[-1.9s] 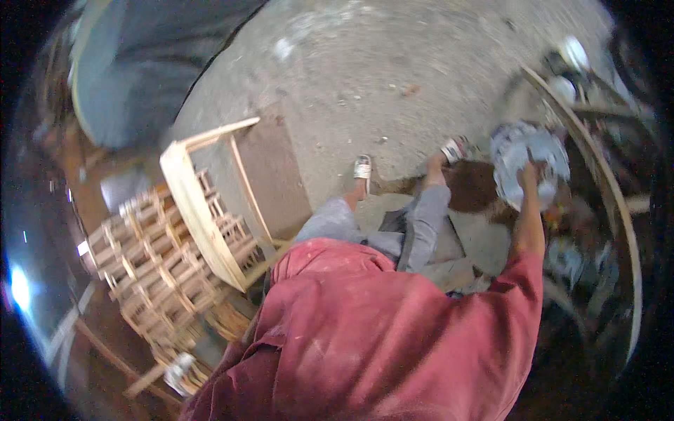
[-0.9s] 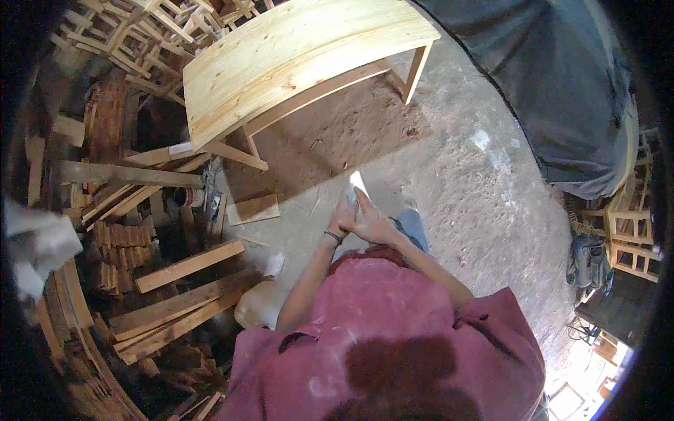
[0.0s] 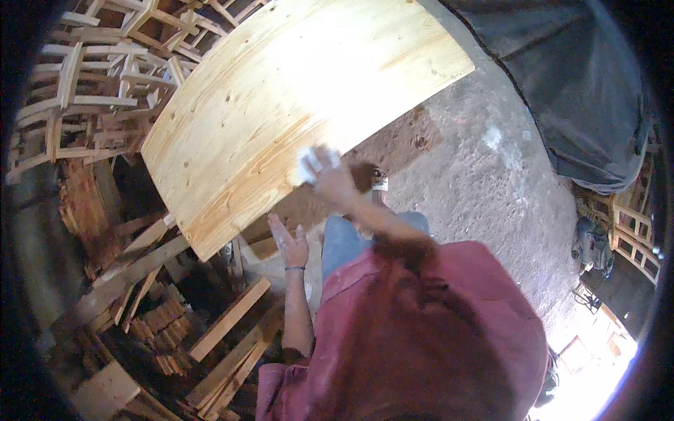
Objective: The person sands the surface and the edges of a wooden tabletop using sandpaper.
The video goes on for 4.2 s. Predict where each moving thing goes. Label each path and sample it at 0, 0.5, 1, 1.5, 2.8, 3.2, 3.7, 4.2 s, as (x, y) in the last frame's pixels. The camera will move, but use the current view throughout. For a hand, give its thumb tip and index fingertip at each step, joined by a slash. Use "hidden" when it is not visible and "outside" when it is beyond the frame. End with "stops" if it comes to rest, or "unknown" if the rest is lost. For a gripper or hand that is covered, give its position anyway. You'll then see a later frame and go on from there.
folded pale blue sandpaper: (313, 162) (360, 97) (360, 108) (393, 96) (423, 63) (444, 21) (447, 25) (433, 46)
left hand: (299, 228)/(273, 217) (285, 187)/(263, 170) (279, 169)/(256, 152) (317, 132)/(299, 111) (320, 137)/(304, 114) (324, 143)/(310, 119) stops
right hand: (312, 183)/(305, 159) (351, 112)/(352, 93) (354, 119)/(352, 102) (387, 109)/(393, 91) (407, 70)/(416, 56) (428, 32)/(439, 23) (433, 32)/(446, 23) (416, 57)/(432, 45)

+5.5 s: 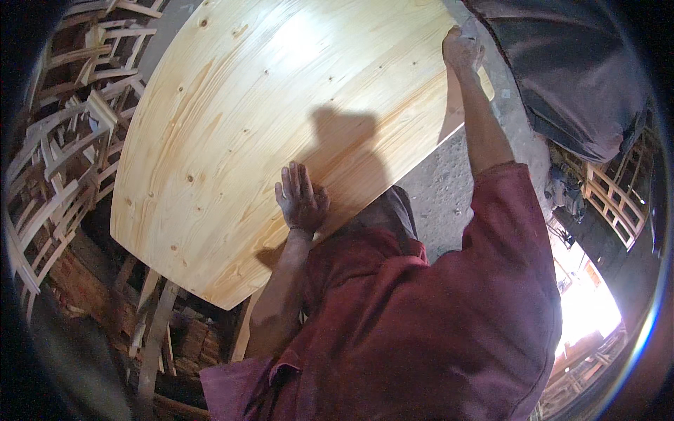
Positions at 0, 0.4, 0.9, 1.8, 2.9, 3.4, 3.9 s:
folded pale blue sandpaper: (467, 31) (400, 63) (349, 60) (287, 85) (239, 99) outside outside
left hand: (321, 189)/(301, 167) (297, 191)/(280, 166) (170, 121)/(147, 109) stops
right hand: (449, 35)/(464, 30) (383, 85)/(387, 67) (345, 85)/(347, 66) (302, 80)/(307, 59) (260, 94)/(263, 70) (303, 12)/outside outside

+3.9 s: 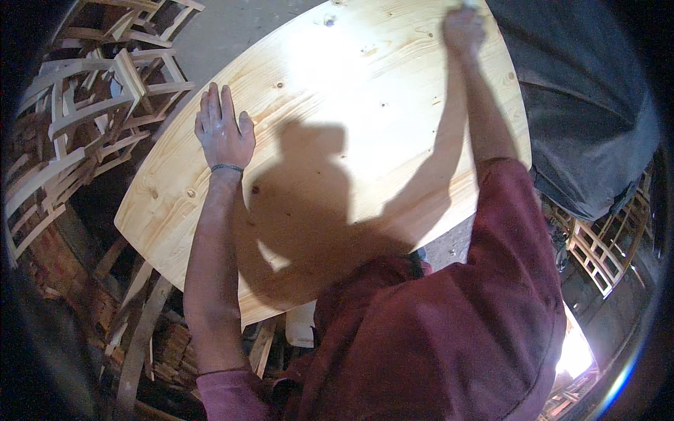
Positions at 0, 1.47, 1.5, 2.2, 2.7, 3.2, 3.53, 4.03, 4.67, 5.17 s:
folded pale blue sandpaper: (470, 7) outside outside outside outside outside (353, 61) (325, 92) (326, 118) (294, 129)
left hand: (242, 113)/(224, 85) (241, 123)/(220, 94) (242, 121)/(222, 92) (246, 120)/(219, 94) (257, 123)/(222, 96) (257, 122)/(220, 98) (246, 128)/(215, 103) (237, 131)/(212, 102) (239, 127)/(214, 99) (239, 114)/(221, 88)
right hand: (442, 18)/(454, 14) outside outside outside outside outside (372, 65)/(360, 46) (339, 86)/(338, 62) (334, 147)/(323, 115) (297, 156)/(276, 136)

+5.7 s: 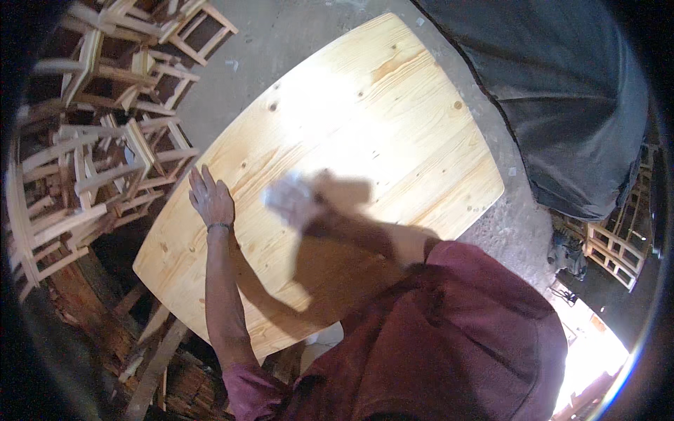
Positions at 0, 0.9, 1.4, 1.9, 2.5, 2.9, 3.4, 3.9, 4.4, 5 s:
folded pale blue sandpaper: (282, 194) (393, 29) (411, 68) (497, 194) (367, 15) (398, 16) (172, 201) (176, 202) (168, 215) (152, 278)
left hand: (219, 183)/(202, 167) (319, 82)/(296, 62) (320, 84)/(303, 65) (319, 83)/(309, 65) (323, 80)/(312, 62) (267, 133)/(235, 126) (190, 306)/(186, 310) (192, 306)/(186, 304) (191, 299)/(186, 298) (186, 302)/(180, 301)
right hand: (286, 210)/(279, 192) (390, 39)/(392, 31) (410, 84)/(414, 60) (486, 203)/(495, 184) (359, 27)/(356, 15) (376, 31)/(377, 18) (171, 226)/(168, 207) (187, 223)/(178, 207) (177, 233)/(169, 216) (163, 285)/(156, 282)

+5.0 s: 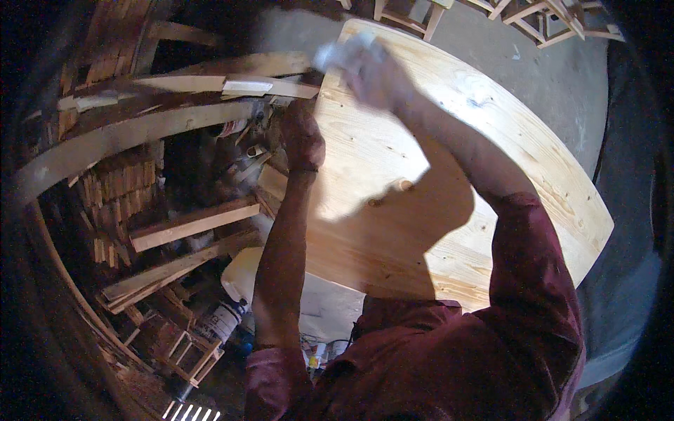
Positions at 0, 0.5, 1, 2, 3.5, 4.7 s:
folded pale blue sandpaper: (343, 53) (331, 57) (324, 63) (340, 80) (522, 179) (388, 103)
left hand: (309, 117)/(298, 105) (321, 118)/(282, 101) (324, 124)/(277, 103) (314, 104)/(297, 92) (300, 106)/(295, 91) (298, 113)/(283, 107)
right hand: (347, 77)/(336, 61) (339, 70)/(328, 55) (331, 79)/(319, 67) (335, 109)/(332, 80) (509, 210)/(502, 189) (370, 129)/(368, 103)

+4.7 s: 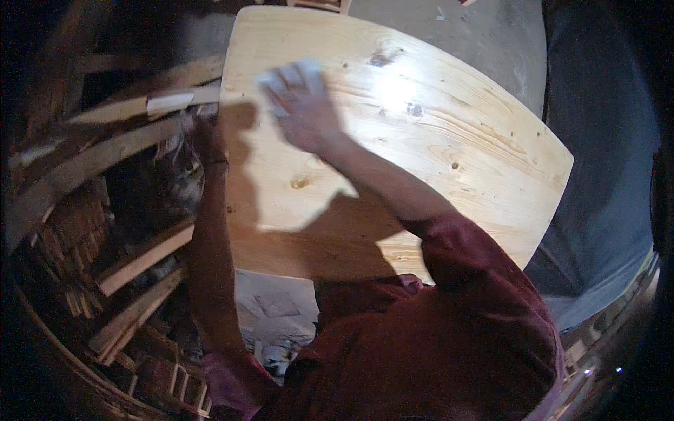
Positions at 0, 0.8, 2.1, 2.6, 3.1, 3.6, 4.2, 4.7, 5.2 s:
folded pale blue sandpaper: (289, 82) (408, 41) (445, 128) (397, 146) (388, 120) (462, 154) (450, 165) (234, 123) (347, 148)
left hand: (216, 116)/(201, 114) (351, 32)/(348, 5) (346, 85)/(356, 49) (314, 143)/(324, 109) (260, 173)/(243, 145) (264, 172)/(247, 144) (239, 197)/(215, 180) (248, 196)/(220, 175) (249, 197)/(220, 178)
right hand: (276, 112)/(268, 87) (390, 59)/(396, 46) (438, 145)/(447, 123) (390, 166)/(399, 138) (368, 145)/(377, 117) (441, 175)/(445, 149) (430, 193)/(428, 169) (250, 154)/(233, 137) (350, 180)/(334, 159)

